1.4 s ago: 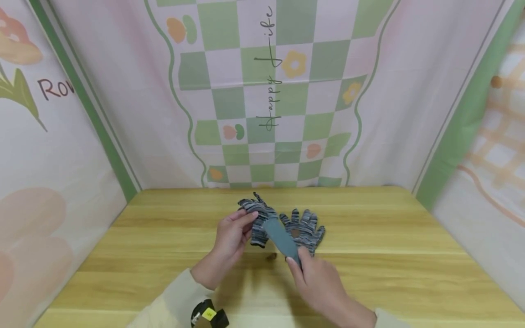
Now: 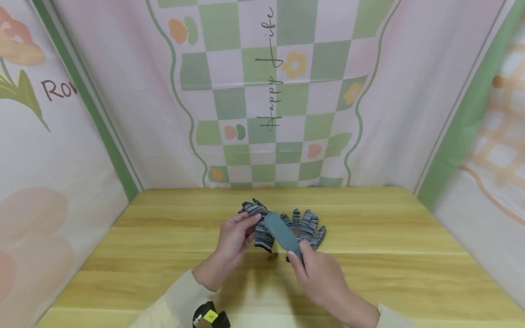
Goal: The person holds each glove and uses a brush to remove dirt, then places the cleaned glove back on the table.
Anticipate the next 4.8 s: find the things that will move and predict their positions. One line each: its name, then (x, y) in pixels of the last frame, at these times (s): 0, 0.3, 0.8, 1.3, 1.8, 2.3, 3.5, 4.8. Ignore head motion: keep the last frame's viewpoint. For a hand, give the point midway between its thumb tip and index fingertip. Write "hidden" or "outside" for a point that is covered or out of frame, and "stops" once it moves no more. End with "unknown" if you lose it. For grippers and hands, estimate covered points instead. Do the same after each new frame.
blue cleaning brush: (283, 234) (281, 239) (280, 250) (295, 245) (300, 230) (297, 227) (294, 229) (302, 232)
left hand: (269, 216) (268, 213) (266, 209) (265, 209) (266, 212) (266, 213) (266, 217) (257, 215)
right hand: (304, 257) (303, 262) (304, 270) (315, 264) (320, 249) (318, 248) (317, 252) (323, 252)

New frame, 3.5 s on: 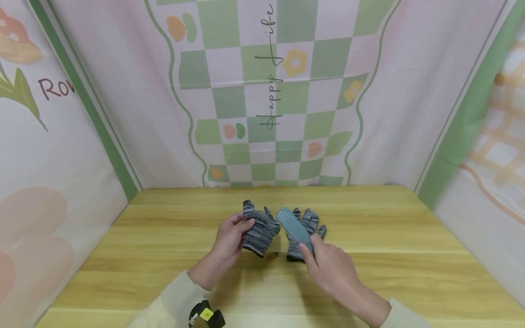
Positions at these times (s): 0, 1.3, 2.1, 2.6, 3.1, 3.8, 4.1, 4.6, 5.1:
gray striped knit glove: (260, 231) (254, 226) (248, 227) (246, 225) (244, 226) stops
blue cleaning brush: (294, 229) (303, 231) (303, 233) (304, 235) (306, 237) (310, 241) (317, 242) (328, 243) (337, 244)
left hand: (266, 217) (257, 215) (249, 217) (247, 218) (245, 219) (243, 215) (247, 212) (271, 211) (292, 219)
right hand: (317, 251) (323, 252) (323, 251) (324, 253) (327, 255) (331, 260) (337, 262) (349, 264) (357, 265)

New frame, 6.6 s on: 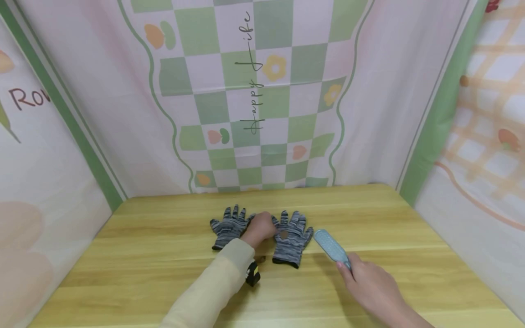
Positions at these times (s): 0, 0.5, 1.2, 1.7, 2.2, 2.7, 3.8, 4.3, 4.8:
gray striped knit glove: (290, 240) (289, 240) (285, 238) (282, 239) (276, 238) (271, 235) (264, 236) (259, 233) (256, 232)
blue cleaning brush: (332, 248) (331, 248) (327, 247) (323, 245) (315, 242) (300, 240) (283, 242) stops
round brown dirt patch: (284, 234) (282, 234) (279, 231) (279, 232) (274, 230) (272, 228) hidden hidden hidden
left hand: (285, 232) (281, 228) (284, 226) (283, 226) (277, 223) (273, 221) (272, 229) (267, 229) (265, 228)
right hand: (352, 265) (351, 265) (348, 264) (344, 265) (335, 261) (320, 259) (304, 263) stops

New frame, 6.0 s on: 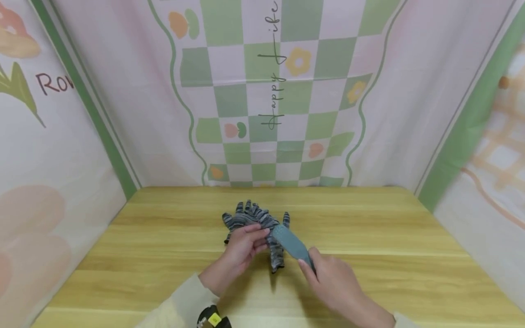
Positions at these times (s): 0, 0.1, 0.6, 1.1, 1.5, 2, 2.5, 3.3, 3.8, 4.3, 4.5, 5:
blue cleaning brush: (292, 243) (292, 244) (294, 247) (304, 245) (296, 240) (294, 244) (297, 246) (296, 239) (296, 244) (307, 251) (310, 240) (300, 235)
round brown dirt patch: hidden hidden hidden (275, 228) hidden hidden hidden hidden hidden hidden (299, 270) (299, 270)
right hand: (315, 265) (315, 266) (318, 269) (326, 266) (318, 263) (317, 266) (320, 268) (320, 261) (320, 266) (329, 270) (333, 263) (322, 257)

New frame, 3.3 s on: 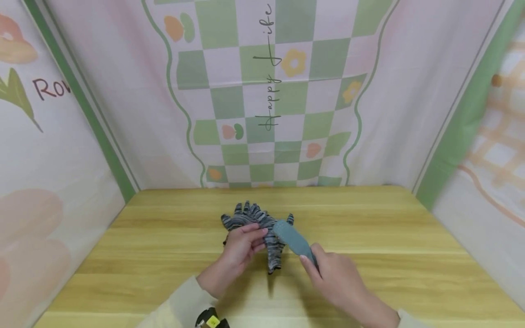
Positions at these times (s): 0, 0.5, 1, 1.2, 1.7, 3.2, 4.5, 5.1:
blue cleaning brush: (294, 240) (294, 244) (305, 251) (307, 240) (297, 235) (305, 233) (300, 247) (296, 236)
right hand: (318, 261) (317, 266) (327, 270) (330, 263) (319, 257) (325, 257) (323, 267) (318, 259)

